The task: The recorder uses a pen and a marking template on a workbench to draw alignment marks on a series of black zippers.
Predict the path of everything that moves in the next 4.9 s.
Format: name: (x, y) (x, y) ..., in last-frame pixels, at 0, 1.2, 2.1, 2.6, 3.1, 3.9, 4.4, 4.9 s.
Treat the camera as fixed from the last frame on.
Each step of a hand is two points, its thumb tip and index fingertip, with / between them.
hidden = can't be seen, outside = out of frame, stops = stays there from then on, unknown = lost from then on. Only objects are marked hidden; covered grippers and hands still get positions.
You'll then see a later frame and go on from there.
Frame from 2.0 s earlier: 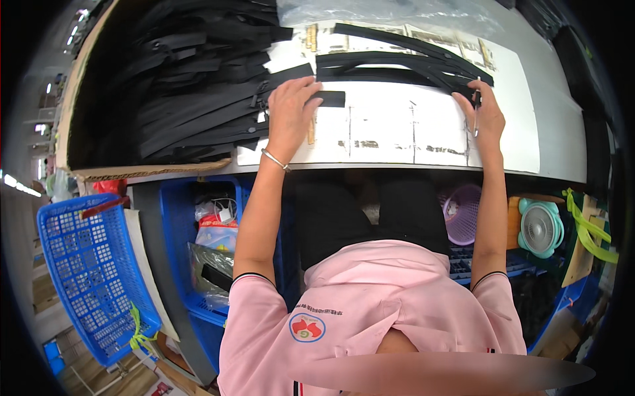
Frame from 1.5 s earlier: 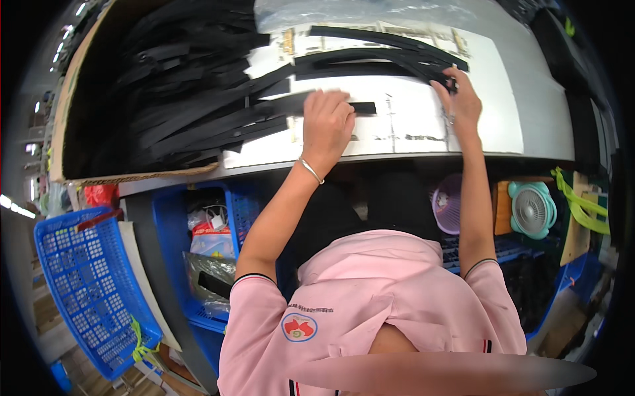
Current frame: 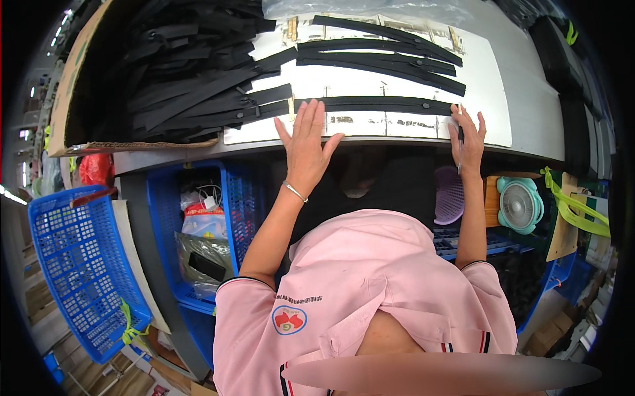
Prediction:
pen with black grip: (460, 141) (368, 94) (360, 103) (420, 99) (418, 103) (406, 106) (464, 107) (460, 108)
left hand: (339, 136)/(325, 105) (340, 139)/(319, 109) (342, 142)/(322, 109) (338, 143)/(319, 111) (387, 149)/(375, 108) (384, 139)/(381, 113) (379, 138)/(376, 111) (426, 120)/(428, 112)
right hand: (451, 124)/(453, 115) (340, 97)/(342, 101) (336, 112)/(341, 116) (394, 96)/(394, 103) (394, 98)/(392, 102) (390, 107)/(391, 110) (444, 102)/(440, 106) (440, 102)/(436, 105)

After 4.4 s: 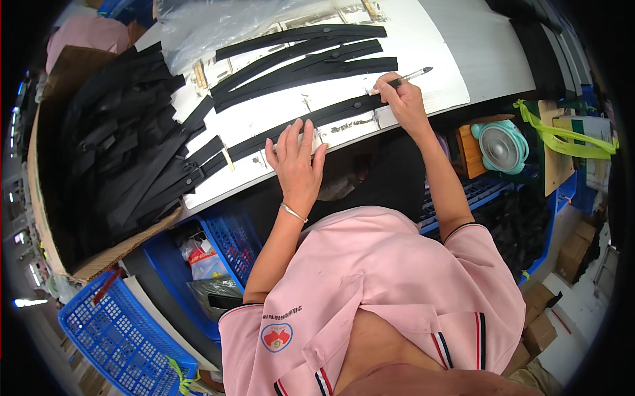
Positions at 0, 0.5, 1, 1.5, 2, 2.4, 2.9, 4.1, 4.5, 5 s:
pen with black grip: (403, 79) (399, 81) (392, 87) (413, 87) (412, 95) (411, 93) (361, 143) (346, 118) (294, 119) (294, 121)
black zipper: (310, 119) (312, 120) (312, 120) (314, 121) (299, 86) stops
black zipper: hidden hidden hidden hidden hidden (167, 171) (269, 134) (307, 122) stops
left hand: (324, 147)/(309, 123) (364, 111)/(364, 102) (363, 109)/(363, 103) (363, 124)/(360, 103) (239, 98)/(236, 82) (214, 118)/(214, 120) (341, 137)/(335, 112) (286, 162)/(260, 140) stops
right hand: (379, 83)/(376, 88) (374, 84)/(372, 88) (374, 94)/(374, 97) (387, 91)/(384, 98) (386, 81)/(380, 72) (384, 79)/(376, 72) (353, 128)/(350, 108) (316, 118)/(309, 108) (269, 130)/(269, 127) (273, 135)/(273, 136)

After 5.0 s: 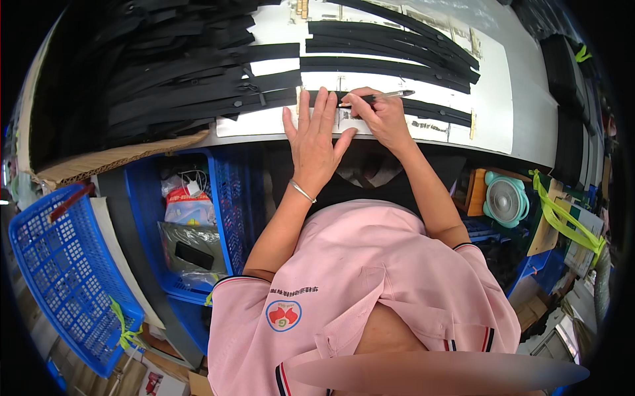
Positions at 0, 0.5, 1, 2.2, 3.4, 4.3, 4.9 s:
pen with black grip: (378, 97) (415, 98) (431, 105) (472, 115) (465, 113) (484, 122) (478, 116)
black zipper: (388, 104) (388, 104) (388, 105) (385, 105) (385, 106) (396, 67) (396, 63)
left hand: (351, 132)/(333, 95) (349, 132)/(333, 96) (345, 133)/(327, 97) (387, 135)/(388, 110) (436, 119)/(438, 113) (397, 87)/(400, 72) (267, 65)/(265, 62)
right hand: (351, 99)/(347, 100) (383, 95)/(373, 101) (412, 95)/(403, 99) (452, 105)/(442, 110) (448, 110)/(443, 115) (469, 110)/(459, 110) (462, 103)/(453, 104)

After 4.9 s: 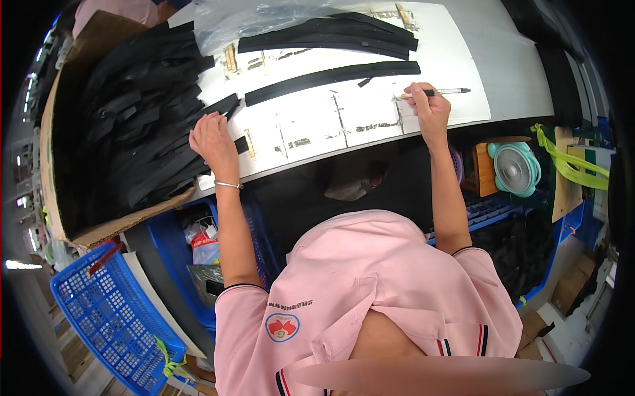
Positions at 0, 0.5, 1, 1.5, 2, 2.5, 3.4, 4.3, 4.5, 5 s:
pen with black grip: (436, 92) (414, 126) (425, 136) (431, 135) (338, 104) (316, 112) (377, 97) (370, 100) (366, 102) (430, 88)
black zipper: (179, 168) (292, 135) (331, 110) (327, 119) (326, 121) (317, 123) (328, 119) (335, 117) stops
left hand: (224, 120)/(223, 118) (345, 109)/(345, 103) (329, 140)/(321, 116) (304, 159)/(289, 134) (308, 156)/(283, 133) (309, 156)/(281, 131) (307, 158)/(280, 134) (350, 153)/(336, 125) unknown
right hand: (413, 86)/(406, 91) (395, 106)/(396, 89) (419, 119)/(419, 100) (424, 116)/(422, 100) (305, 111)/(303, 113) (293, 120)/(296, 120) (346, 99)/(347, 103) (348, 109)/(348, 111) (347, 111)/(350, 114) (407, 88)/(402, 93)

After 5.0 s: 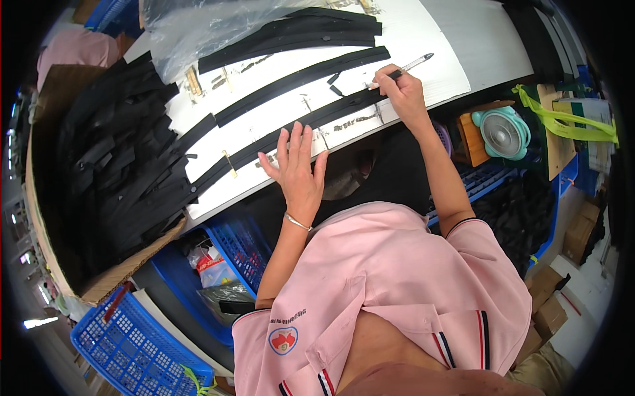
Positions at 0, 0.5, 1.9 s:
pen with black grip: (402, 70) (393, 74) (418, 81)
black zipper: (312, 121) (311, 122) (295, 78)
right hand: (378, 75)/(374, 81) (371, 78)/(369, 84) (391, 74)/(385, 74)

